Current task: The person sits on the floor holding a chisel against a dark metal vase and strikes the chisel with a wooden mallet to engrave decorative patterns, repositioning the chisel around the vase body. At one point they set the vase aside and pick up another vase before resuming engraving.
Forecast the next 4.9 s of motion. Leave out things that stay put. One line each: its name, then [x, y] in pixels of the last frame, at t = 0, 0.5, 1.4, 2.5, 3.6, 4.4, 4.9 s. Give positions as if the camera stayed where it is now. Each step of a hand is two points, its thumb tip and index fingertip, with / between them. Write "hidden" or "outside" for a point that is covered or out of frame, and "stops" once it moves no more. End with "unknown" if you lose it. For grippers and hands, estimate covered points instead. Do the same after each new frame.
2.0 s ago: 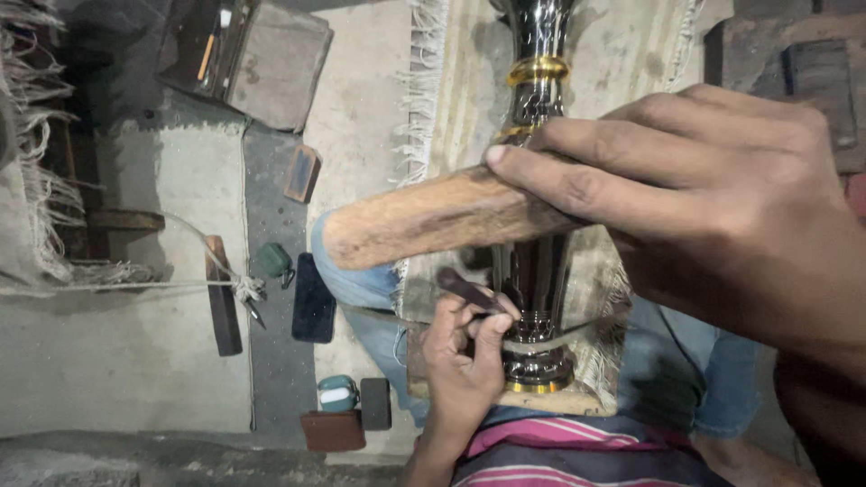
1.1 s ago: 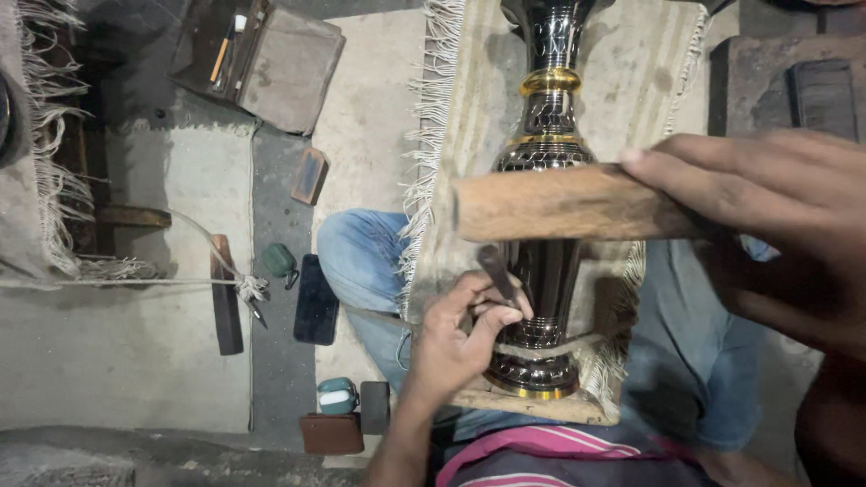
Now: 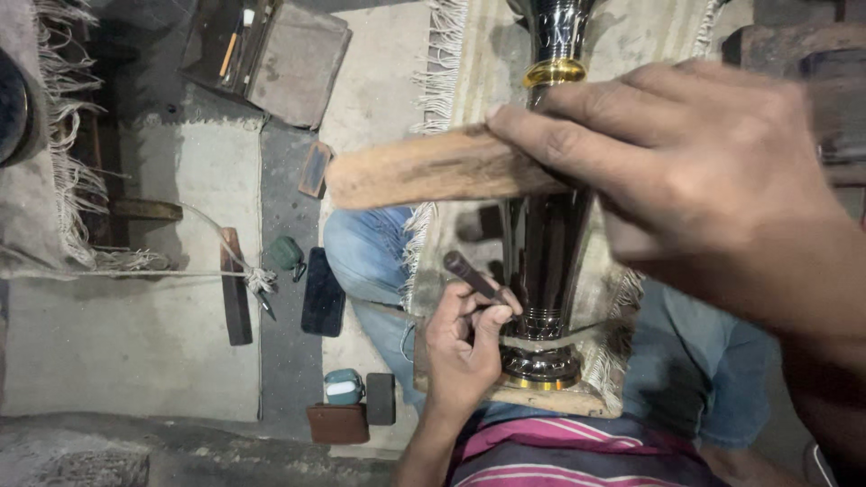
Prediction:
wooden mallet stick: [467, 165] [717, 194] [734, 337] [574, 237] [659, 239] [529, 256] [541, 270]
dark metal chisel: [476, 280] [432, 270] [445, 270] [499, 280] [549, 283] [505, 305] [520, 301]
black metal vase with gold rings: [547, 203] [547, 203] [550, 187] [566, 188] stops
left hand: [502, 304]/[497, 289] [467, 291]/[451, 270] [492, 296]/[481, 276] [507, 303]/[494, 273] [522, 307]/[539, 270] [504, 316]/[504, 298] [499, 307]/[500, 295]
right hand: [624, 201]/[553, 152] [605, 234]/[628, 197] [586, 304]/[640, 281] [690, 295]/[675, 217] [726, 306]/[733, 221] [685, 310]/[637, 224] [684, 307]/[630, 228]

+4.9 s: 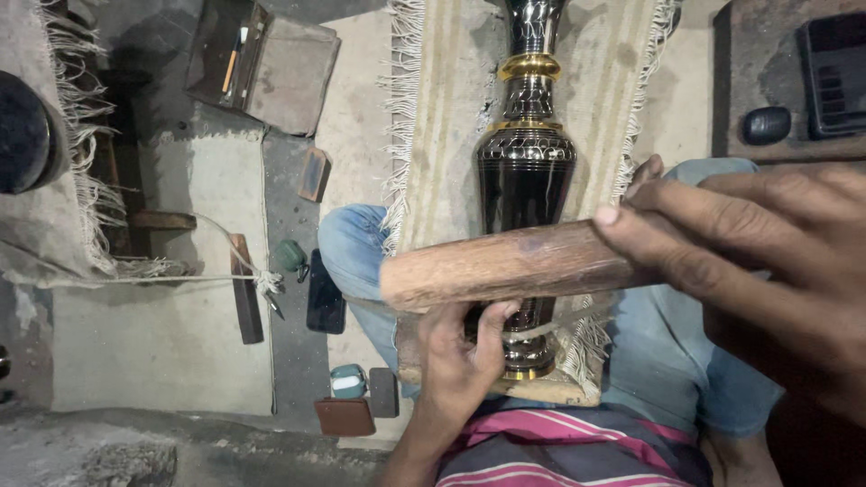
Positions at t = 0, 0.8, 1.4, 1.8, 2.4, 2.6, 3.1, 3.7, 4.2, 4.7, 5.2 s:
wooden mallet stick: [530, 262] [637, 238] [663, 232] [483, 201] [461, 204] [483, 194] [631, 222] [595, 276] [468, 179] [504, 219] [453, 177]
dark metal chisel: [517, 295] [543, 288] [559, 292] [495, 292] [490, 281] [500, 281] [525, 281] [507, 282] [493, 282] [488, 279] [498, 274]
left hand: [499, 301]/[499, 289] [516, 310]/[525, 282] [513, 308]/[532, 288] [509, 312]/[508, 295] [512, 302]/[504, 286] [513, 304]/[511, 288] [519, 304]/[522, 285] [506, 314]/[521, 279] [512, 306]/[511, 293] [513, 301]/[500, 280] [520, 298]/[513, 283]
right hand: [679, 295]/[612, 216] [755, 305]/[723, 214] [715, 305]/[708, 214] [673, 280]/[587, 205] [655, 262]/[581, 173] [674, 254]/[586, 190] [783, 226]/[761, 175] [734, 286]/[701, 207] [655, 205]/[578, 163] [645, 207]/[549, 162] [651, 197]/[556, 160]

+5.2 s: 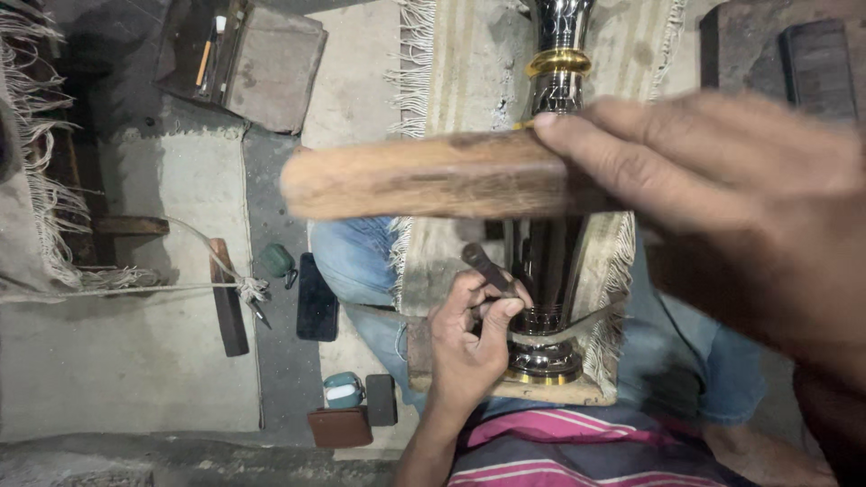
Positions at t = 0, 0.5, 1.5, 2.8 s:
wooden mallet stick: [453, 176] [585, 192] [502, 184] [488, 197]
dark metal chisel: [491, 273] [511, 268] [494, 274] [470, 266]
left hand: [514, 297]/[507, 282] [517, 295]/[519, 279] [506, 293]/[509, 285] [499, 290]/[487, 275]
right hand: [650, 195]/[560, 159] [715, 231]/[667, 151] [676, 224]/[570, 158] [645, 201]/[543, 142]

